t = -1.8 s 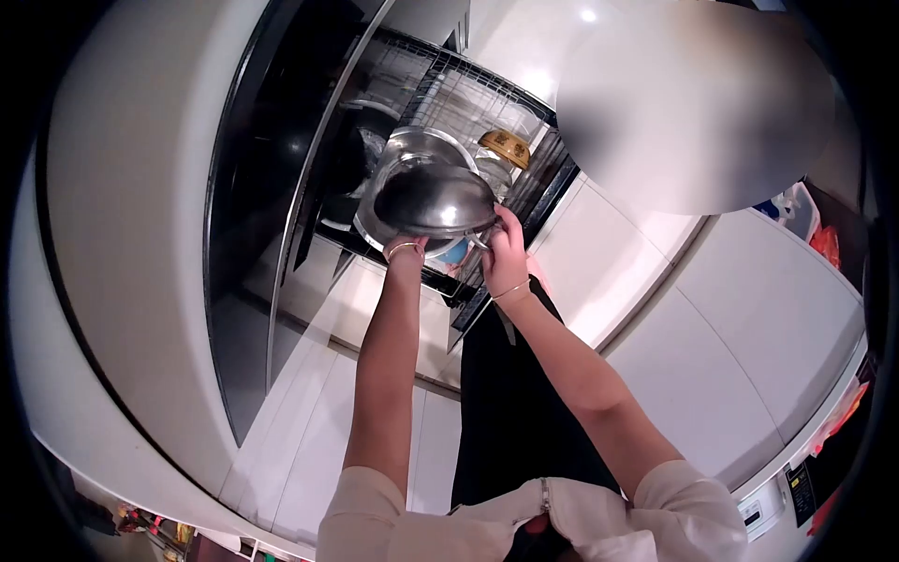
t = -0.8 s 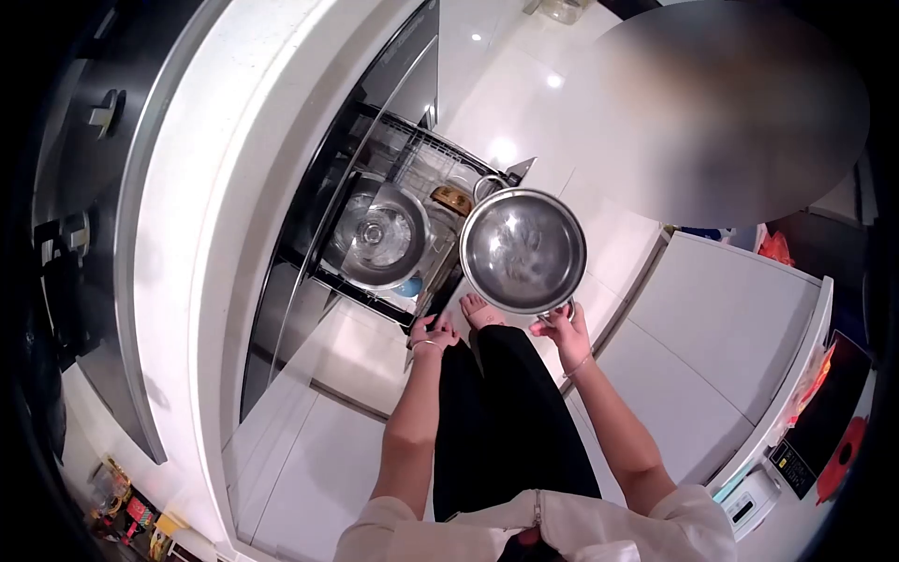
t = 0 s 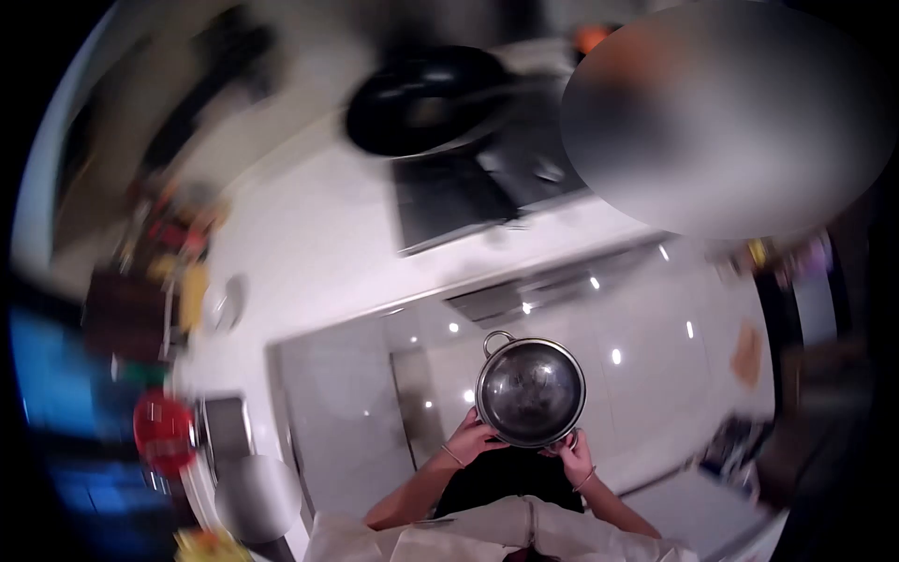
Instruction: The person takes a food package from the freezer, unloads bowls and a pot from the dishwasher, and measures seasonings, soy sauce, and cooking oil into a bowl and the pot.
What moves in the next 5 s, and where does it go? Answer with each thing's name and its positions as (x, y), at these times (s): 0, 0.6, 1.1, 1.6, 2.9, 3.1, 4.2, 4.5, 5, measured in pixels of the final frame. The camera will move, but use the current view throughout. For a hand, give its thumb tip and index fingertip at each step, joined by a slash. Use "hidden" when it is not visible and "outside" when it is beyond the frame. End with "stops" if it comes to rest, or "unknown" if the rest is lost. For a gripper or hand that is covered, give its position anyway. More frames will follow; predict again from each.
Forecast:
steel two-handled pot: (531, 392) (293, 440) (234, 403) (261, 302) (252, 250) stops
yellow seasoning box with clear lid: (192, 295) (192, 295) (192, 295) (192, 295) (192, 295) (192, 295) (196, 289) (199, 304) (198, 330)
left hand: (495, 430)/(494, 405) (301, 492)/(290, 478) (239, 443)/(234, 433) (240, 341)/(247, 335) (160, 454)/(157, 426) (169, 446)/(169, 440) (194, 306)/(187, 303) (195, 322)/(190, 319) (174, 345)/(175, 350)
right hand: (559, 442)/(564, 439) (348, 447)/(346, 440) (266, 404)/(271, 399) (290, 294)/(295, 289) (217, 313)/(210, 293) (201, 348)/(193, 339) (272, 311)/(274, 298) (258, 324)/(257, 308) (213, 304)/(209, 292)

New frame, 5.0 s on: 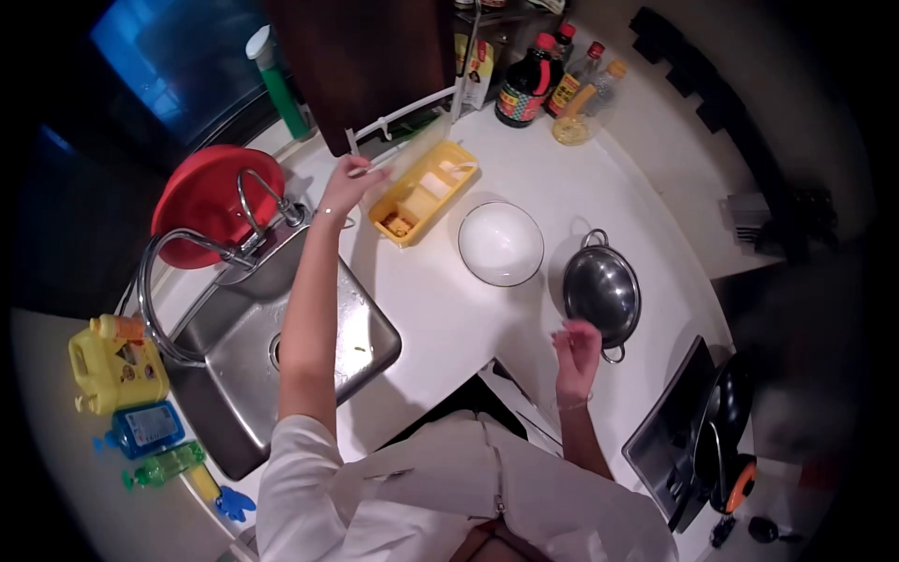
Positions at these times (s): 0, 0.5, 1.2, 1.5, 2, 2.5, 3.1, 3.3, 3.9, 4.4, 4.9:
small white plastic spoon: (457, 166) (457, 166) (455, 156) (459, 155) (464, 163) (475, 160) (518, 233) (521, 226) (459, 162) (472, 164) (543, 187)
left hand: (389, 183)/(373, 174) (328, 392)/(307, 382) (320, 363)/(303, 354) (324, 365)/(307, 355) (327, 366)/(314, 356) (331, 365)/(319, 354) (334, 360)/(321, 347) (331, 361)/(319, 349) (328, 375)/(316, 365) (331, 368)/(320, 358) (343, 359)/(335, 347)
right hand: (558, 337)/(571, 324) (474, 158)/(489, 159) (464, 158)/(466, 157) (484, 161)/(476, 160) (477, 158)/(478, 159) (495, 148)/(495, 151) (536, 247)/(536, 244) (543, 235)/(544, 234) (473, 162)/(472, 162) (491, 155)/(491, 158) (573, 189)/(571, 193)

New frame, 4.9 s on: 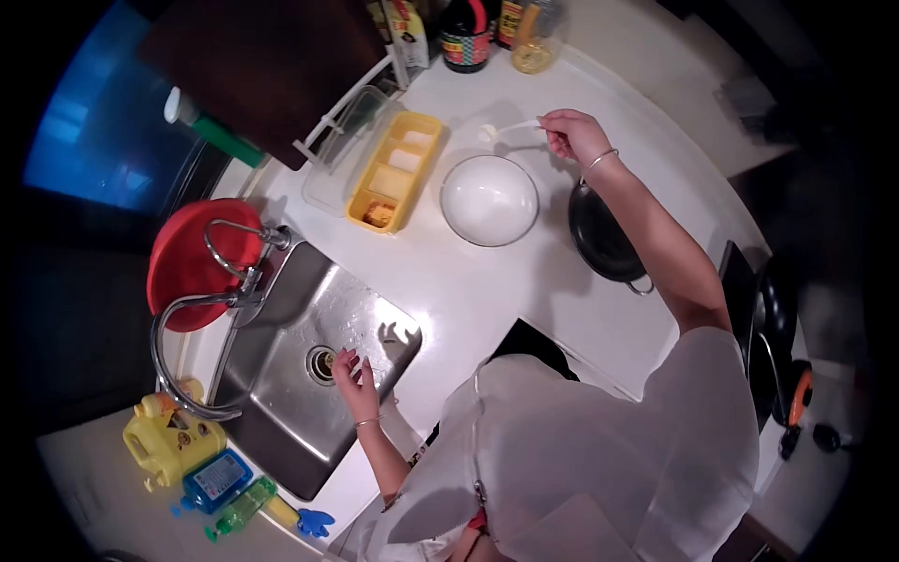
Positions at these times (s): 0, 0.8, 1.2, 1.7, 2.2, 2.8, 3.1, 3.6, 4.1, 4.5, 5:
small white plastic spoon: (508, 129) (649, 225) (644, 226) (578, 159) (416, 138) (376, 184) (381, 193) (396, 180) (492, 195) (493, 203) (408, 172)
left hand: (366, 364)/(355, 355) (374, 357)/(364, 344) (376, 359)/(366, 347) (373, 362)/(362, 352) (367, 404)/(355, 398) (363, 416)/(351, 412) (361, 421)/(349, 416) (356, 412)/(344, 405) (354, 384)/(343, 377) (349, 387)/(338, 380) (351, 398)/(339, 392)
right hand: (542, 121)/(543, 126) (670, 238)/(667, 239) (663, 236)/(661, 238) (614, 170)/(610, 174) (437, 127)/(438, 125) (389, 191)/(387, 189) (389, 189)/(392, 189) (413, 159)/(414, 163) (516, 186)/(515, 188) (515, 201)/(517, 200) (430, 164)/(430, 166)

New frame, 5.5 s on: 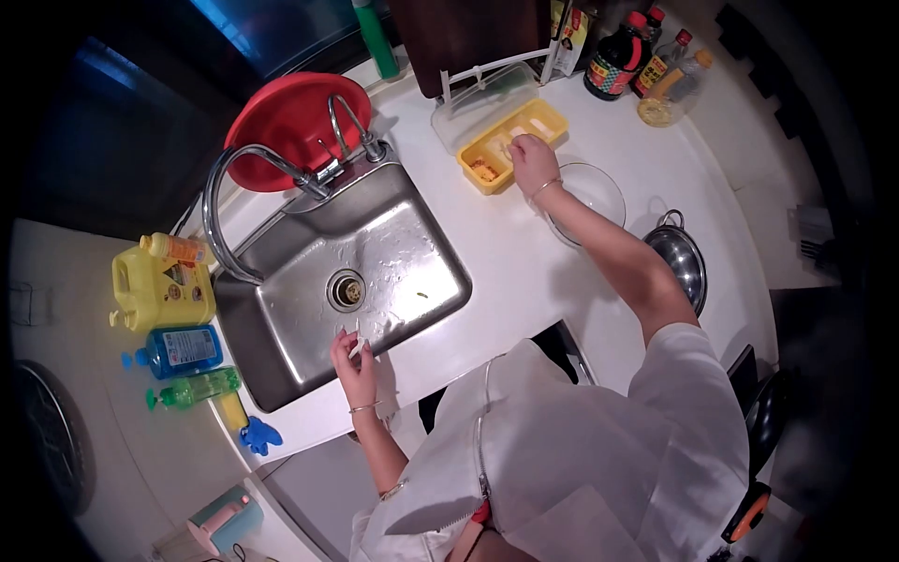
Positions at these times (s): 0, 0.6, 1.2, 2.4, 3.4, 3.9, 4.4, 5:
yellow seasoning box with clear lid: (510, 145) (510, 145) (510, 145) (510, 145) (510, 145) (515, 145) (525, 130) (544, 99)
small white plastic spoon: (506, 148) (518, 146) (696, 244) (661, 213) (525, 150) stops
large soy sauce bottle with red handle: (617, 59) (617, 59) (617, 59) (617, 59) (617, 59) (617, 59) (620, 61) (647, 110)
red bottle cap: (635, 20) (635, 20) (635, 20) (635, 20) (635, 20) (635, 20) (641, 23) (672, 68)
left hand: (365, 346)/(356, 336) (370, 341)/(360, 330) (414, 291)/(411, 277) (414, 296)/(408, 281) (459, 175)/(430, 146) (498, 186)/(471, 151) (509, 166)/(504, 153) (537, 143)/(530, 122)
right hand: (513, 146)/(514, 147) (539, 138)/(539, 143) (716, 268)/(714, 267) (682, 237)/(678, 235) (564, 129)/(567, 128) (633, 73)/(641, 80) (634, 50)/(631, 58) (678, 98)/(673, 101)

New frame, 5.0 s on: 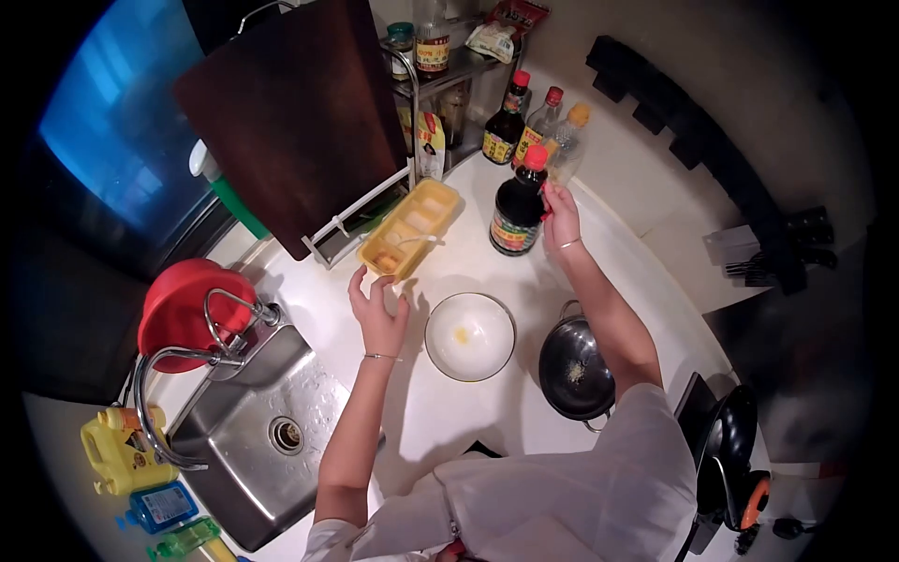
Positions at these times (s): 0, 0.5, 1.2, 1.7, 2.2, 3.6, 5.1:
large soy sauce bottle with red handle: (520, 207) (573, 279) (542, 437) (535, 438) (542, 430) (549, 402) (542, 405)
red bottle cap: (535, 156) (601, 231) (563, 532) (521, 508) (362, 442) (330, 435) (334, 434)
left hand: (401, 298)/(389, 279) (538, 313)/(525, 265) (552, 468)/(565, 426) (544, 449)/(523, 425) (388, 396)/(371, 388) (357, 406)/(351, 406) (357, 410)/(353, 409)
right hand: (550, 185)/(545, 190) (625, 267)/(615, 267) (588, 459)/(577, 456) (556, 456)/(554, 453) (543, 419)/(544, 422) (537, 374)/(539, 384) (526, 377)/(532, 390)

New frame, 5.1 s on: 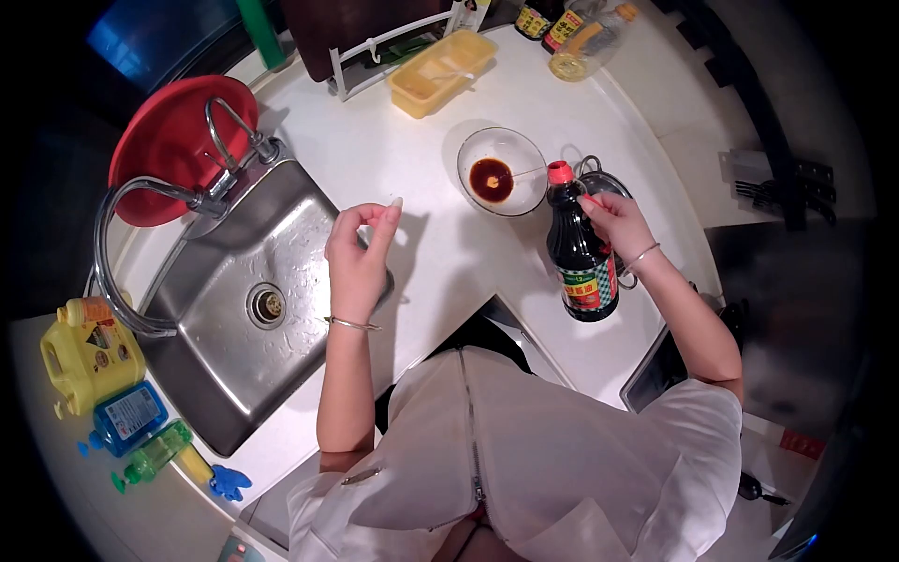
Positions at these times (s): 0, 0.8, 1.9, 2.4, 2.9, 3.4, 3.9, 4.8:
large soy sauce bottle with red handle: (580, 250) (638, 291) (639, 311) (645, 311) (640, 317) (643, 309) (653, 292) (512, 250)
red bottle cap: (385, 215) hidden hidden hidden hidden hidden (495, 216) (514, 234)
left hand: (395, 212)/(385, 217) (452, 215)/(439, 217) unknown
right hand: (583, 201)/(585, 218) (662, 246)/(659, 263) (657, 263)/(656, 279) (668, 266)/(665, 282) (655, 268)/(654, 286) (664, 269)/(660, 284) (682, 284)/(672, 282) (522, 265)/(516, 249)

